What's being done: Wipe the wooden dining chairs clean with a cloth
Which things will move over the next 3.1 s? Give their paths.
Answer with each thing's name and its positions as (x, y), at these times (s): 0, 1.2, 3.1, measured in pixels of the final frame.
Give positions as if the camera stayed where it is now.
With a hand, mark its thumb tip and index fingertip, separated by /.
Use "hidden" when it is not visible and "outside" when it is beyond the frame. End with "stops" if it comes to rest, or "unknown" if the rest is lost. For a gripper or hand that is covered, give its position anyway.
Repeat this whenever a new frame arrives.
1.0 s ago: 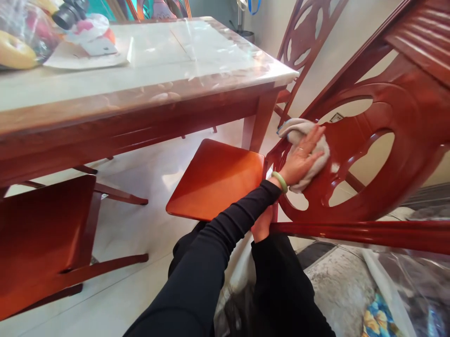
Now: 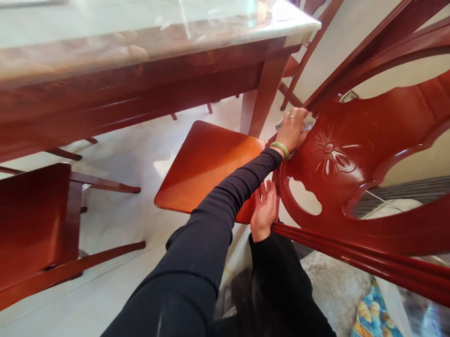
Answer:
white cleaning cloth: (301, 124) (284, 144) (291, 180)
left hand: (308, 129)/(311, 119) (284, 134)/(290, 132) (313, 195)/(308, 204)
right hand: (273, 192)/(272, 181) (268, 190)/(266, 180) (351, 308)/(334, 215)

